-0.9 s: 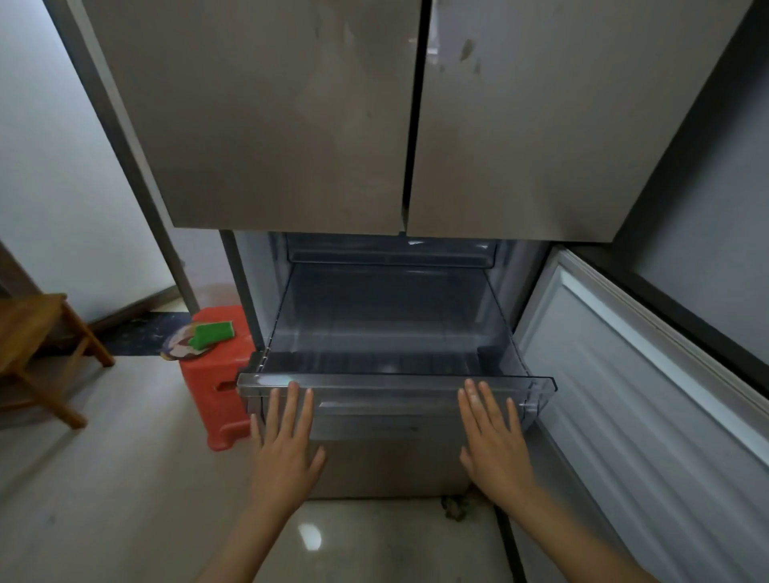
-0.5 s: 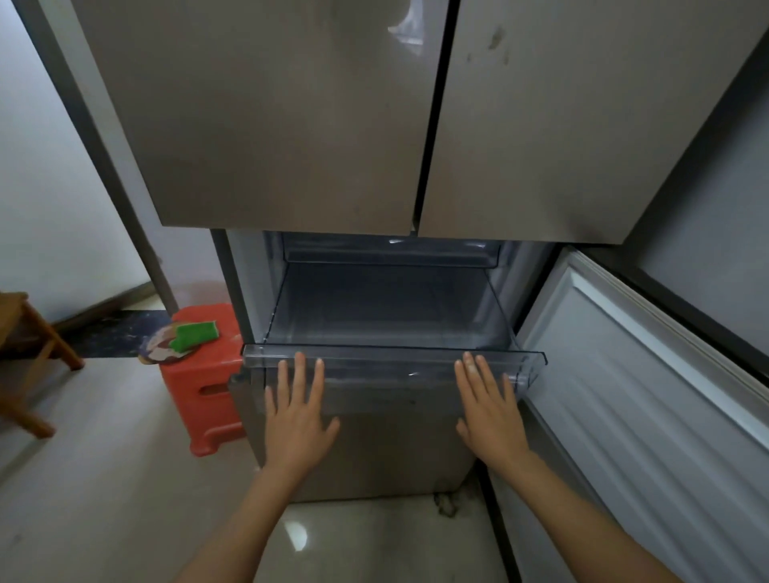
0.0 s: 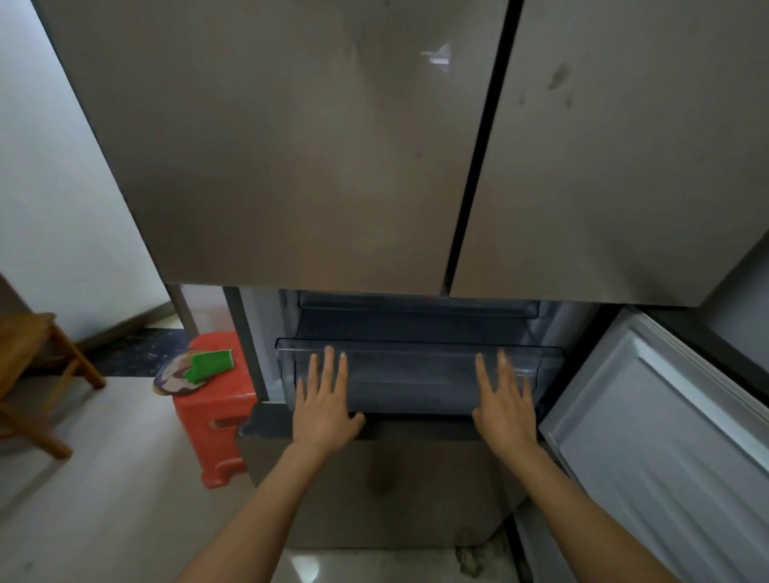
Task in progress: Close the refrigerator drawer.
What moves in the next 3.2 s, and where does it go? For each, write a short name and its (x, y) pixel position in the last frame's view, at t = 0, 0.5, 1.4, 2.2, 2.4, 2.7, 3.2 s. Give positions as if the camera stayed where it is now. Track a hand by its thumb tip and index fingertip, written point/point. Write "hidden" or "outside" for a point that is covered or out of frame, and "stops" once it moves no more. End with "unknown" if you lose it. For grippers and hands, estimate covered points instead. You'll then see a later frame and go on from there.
clear plastic refrigerator drawer: (416, 369) (413, 348) (402, 346) stops
freezer door with white ribbed lining: (682, 469) (682, 469) (682, 469) (682, 469) (738, 542) (698, 517) (675, 510)
left hand: (363, 406)/(333, 349) (364, 368)/(335, 318) (335, 408)/(319, 359) outside/(671, 573) outside outside unknown
right hand: (485, 440)/(483, 372) (479, 395)/(473, 346) (526, 489)/(532, 411) unknown

